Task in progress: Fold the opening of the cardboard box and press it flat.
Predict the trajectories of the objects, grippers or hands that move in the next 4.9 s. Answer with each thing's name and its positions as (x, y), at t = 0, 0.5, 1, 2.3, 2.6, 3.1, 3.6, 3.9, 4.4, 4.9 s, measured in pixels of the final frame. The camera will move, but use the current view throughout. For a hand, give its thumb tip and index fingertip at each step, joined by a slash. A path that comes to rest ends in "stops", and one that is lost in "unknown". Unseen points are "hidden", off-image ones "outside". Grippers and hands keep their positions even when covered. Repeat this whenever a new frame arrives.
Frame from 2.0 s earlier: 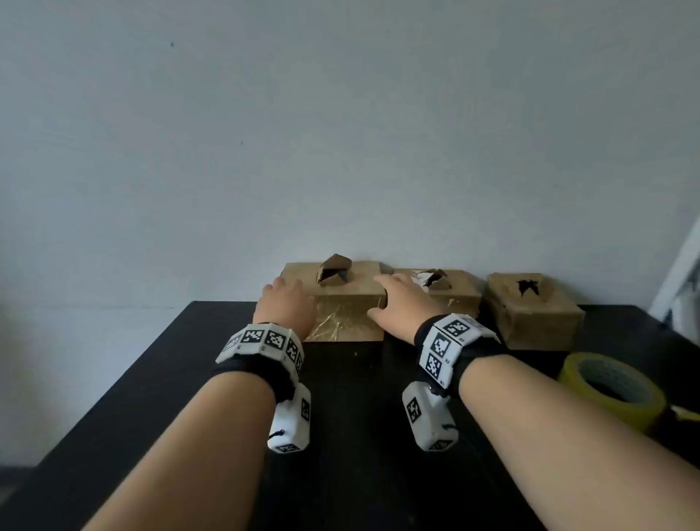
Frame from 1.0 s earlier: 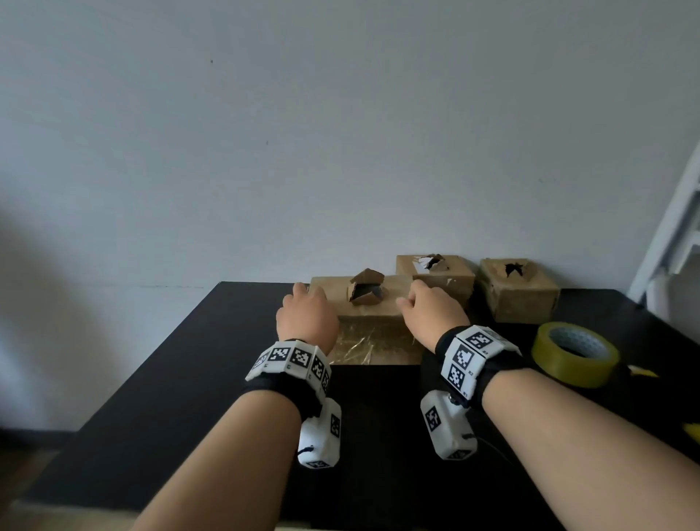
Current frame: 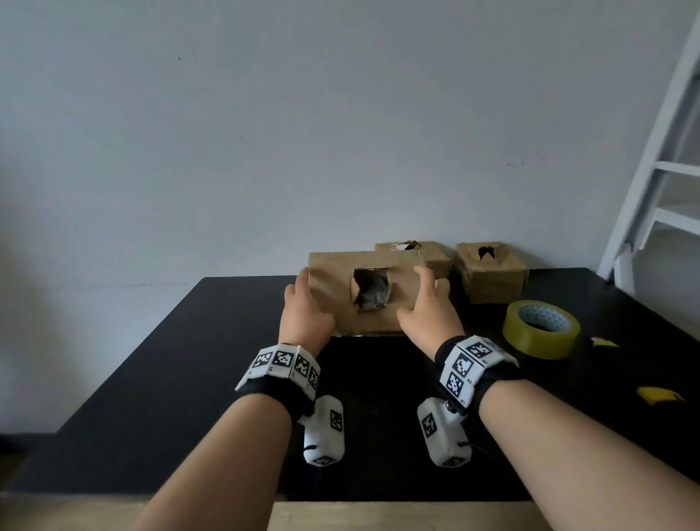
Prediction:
large cardboard box: (366, 293) (367, 298) (367, 293) (369, 298) (369, 310) (366, 309) (367, 310) stops
yellowish tape roll: (541, 328) (541, 328) (541, 328) (541, 328) (541, 328) (541, 328) (541, 328) (541, 328) (539, 324) (500, 318)
left hand: (324, 314)/(306, 269) (358, 293)/(304, 274) (357, 288)/(308, 273) (367, 279)/(372, 262) (364, 287)/(376, 284) (365, 287)/(374, 276) (376, 287)/(379, 283) (445, 311)/(417, 283) (423, 314)/(422, 280) (413, 318)/(417, 286)
right hand: (404, 308)/(414, 269) (394, 294)/(423, 247) (390, 288)/(416, 251) (386, 287)/(398, 285) (392, 291)/(398, 293) (396, 294)/(380, 290) (422, 288)/(415, 275) (478, 311)/(484, 292) (511, 334)/(523, 323) (514, 324)/(508, 318)

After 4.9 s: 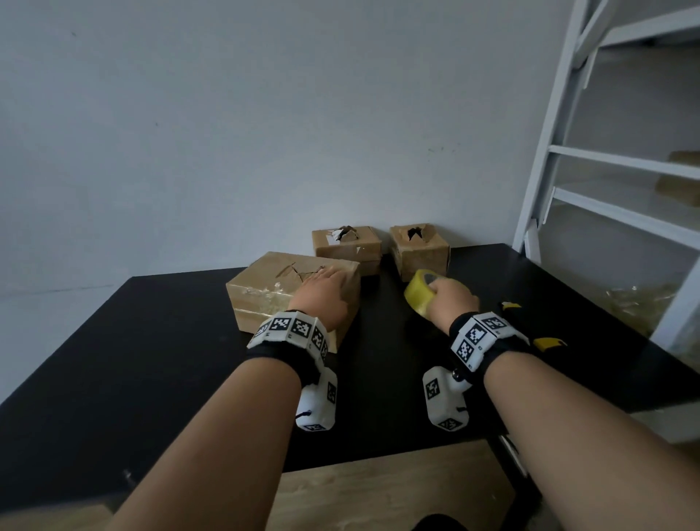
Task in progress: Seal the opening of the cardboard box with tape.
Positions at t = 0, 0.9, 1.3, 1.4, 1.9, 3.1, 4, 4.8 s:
yellowish tape roll: (424, 292) (335, 239) (325, 251) (325, 249) (324, 246) (317, 248) stops
left hand: (342, 298)/(346, 267) (322, 244)/(327, 255) (314, 244)/(320, 255) (313, 238)/(321, 252) (319, 243)/(318, 260) (313, 228)/(312, 253) (312, 235)/(313, 250) (311, 227)/(312, 250)
right hand: (433, 295)/(430, 291) (347, 239)/(341, 231) (336, 257)/(326, 240) (339, 260)/(324, 242) (332, 244)/(325, 242) (332, 256)/(317, 253) (328, 252)/(318, 238) (329, 256)/(313, 243)

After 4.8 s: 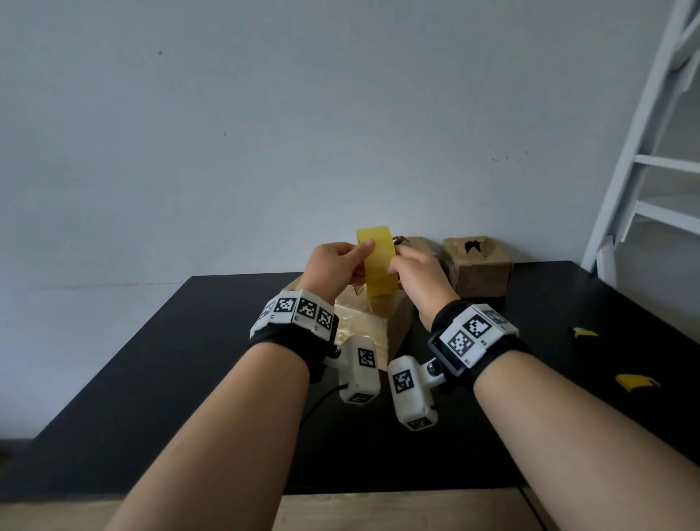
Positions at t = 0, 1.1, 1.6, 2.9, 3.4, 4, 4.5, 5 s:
left hand: (373, 239)/(371, 262) (385, 271)/(373, 277) (392, 290)/(377, 288) (375, 248)/(375, 262) (372, 245)/(373, 259) (370, 244)/(371, 259) (363, 243)/(366, 257) (364, 245)/(366, 261)
right hand: (391, 270)/(374, 255) (389, 251)/(388, 258) (395, 260)/(400, 261) (390, 263)/(376, 256) (388, 261)/(375, 257) (389, 268)/(373, 247) (392, 278)/(374, 247) (390, 272)/(375, 260)

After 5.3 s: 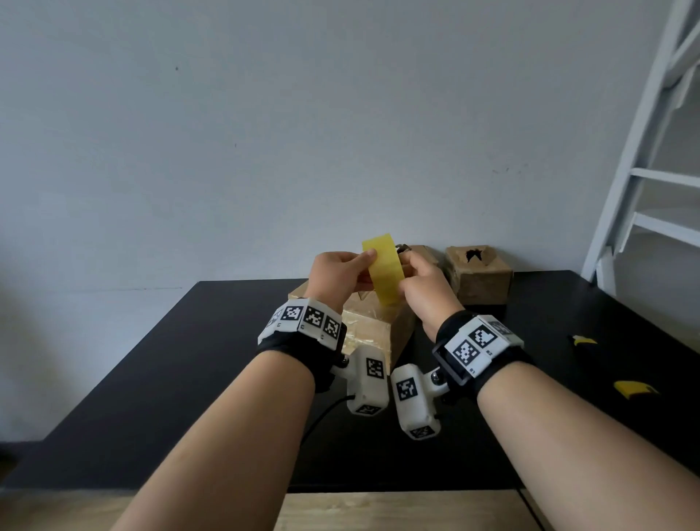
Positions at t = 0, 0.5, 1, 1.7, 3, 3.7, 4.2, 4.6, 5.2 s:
large cardboard box: (355, 317) (355, 317) (355, 317) (355, 317) (355, 317) (355, 317) (354, 320) (363, 333) (363, 333)
yellowish tape roll: (384, 269) (389, 266) (397, 267) (397, 270) (413, 300) (444, 320) (455, 335) (458, 341) (439, 290)
left hand: (372, 252)/(375, 268) (364, 249)/(371, 231) (371, 262)/(373, 268) (376, 265)/(373, 267) (364, 249)/(376, 247) (394, 264)/(395, 243) (406, 323)/(394, 298) (417, 291)/(405, 304) (394, 237)/(386, 250)
right hand: (404, 290)/(386, 262) (402, 280)/(389, 255) (405, 279)/(393, 259) (400, 282)/(390, 261) (390, 258)/(407, 264) (437, 278)/(440, 298) (443, 293)/(448, 314) (443, 295)/(453, 317) (449, 246)/(450, 255)

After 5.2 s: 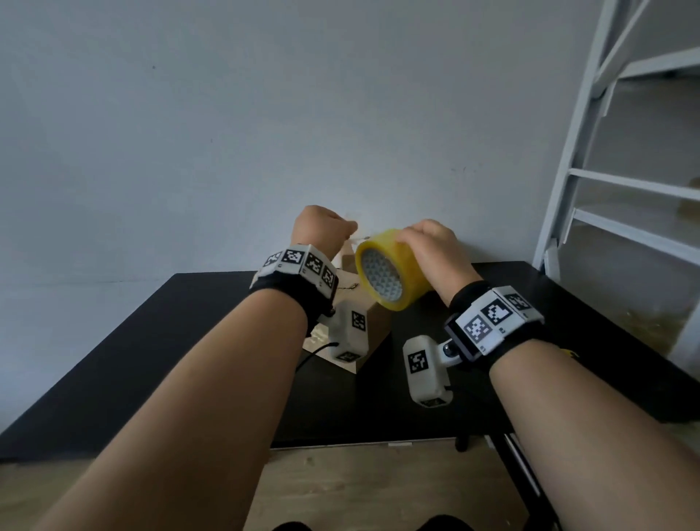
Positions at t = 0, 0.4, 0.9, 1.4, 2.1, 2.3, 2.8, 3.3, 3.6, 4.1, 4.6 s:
yellowish tape roll: (392, 269) (379, 284) (373, 284) (355, 283) (357, 286) (355, 285) (353, 278) (368, 283) (387, 298) (410, 331) (406, 339)
left hand: (353, 224)/(347, 236) (315, 203)/(313, 217) (274, 207)/(273, 221) (273, 252)/(263, 265) (289, 293)/(287, 293) (283, 289)/(281, 292) (289, 279)/(300, 280) (285, 285)/(297, 270) (288, 283)/(297, 270) (305, 287)/(303, 275) (318, 275)/(319, 266)
right hand: (397, 229)/(400, 238) (362, 233)/(377, 253) (347, 236)/(370, 254) (343, 243)/(353, 245) (341, 243)/(352, 246) (340, 246)/(352, 244) (329, 237)/(346, 248) (340, 244)/(356, 256) (361, 269)/(378, 270) (377, 299)/(376, 302) (370, 307)/(377, 308)

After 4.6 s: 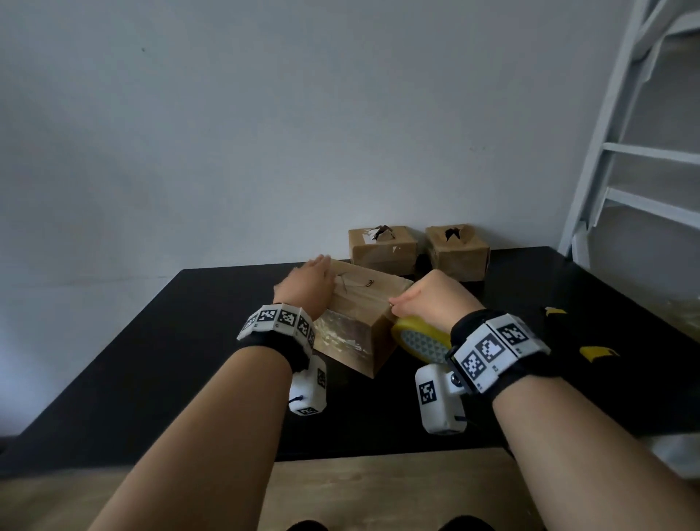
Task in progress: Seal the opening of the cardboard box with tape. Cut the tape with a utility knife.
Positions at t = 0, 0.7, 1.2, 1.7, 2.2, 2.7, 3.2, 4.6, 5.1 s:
large cardboard box: (347, 311) (347, 311) (347, 311) (332, 300) (310, 310) (303, 308) stops
yellowish tape roll: (425, 339) (402, 329) (404, 330) (405, 328) (407, 323) (408, 312) stops
black and yellow utility knife: (575, 332) (575, 332) (575, 332) (575, 332) (575, 332) (575, 332) (575, 332) (545, 326) (460, 295)
left hand: (328, 271)/(329, 260) (338, 266)/(338, 266) (346, 281)/(352, 270) (352, 286)/(361, 275) (348, 290)/(344, 296) (368, 288)/(352, 263) (372, 281)/(366, 268) (477, 291)/(470, 284) (378, 289)/(365, 265)
right hand: (386, 306)/(393, 306) (371, 293)/(370, 295) (371, 292)/(371, 292) (381, 290)/(384, 276) (389, 287)/(398, 299) (412, 275)/(407, 275) (431, 273)/(431, 266) (541, 326)/(541, 325) (458, 288)/(452, 291)

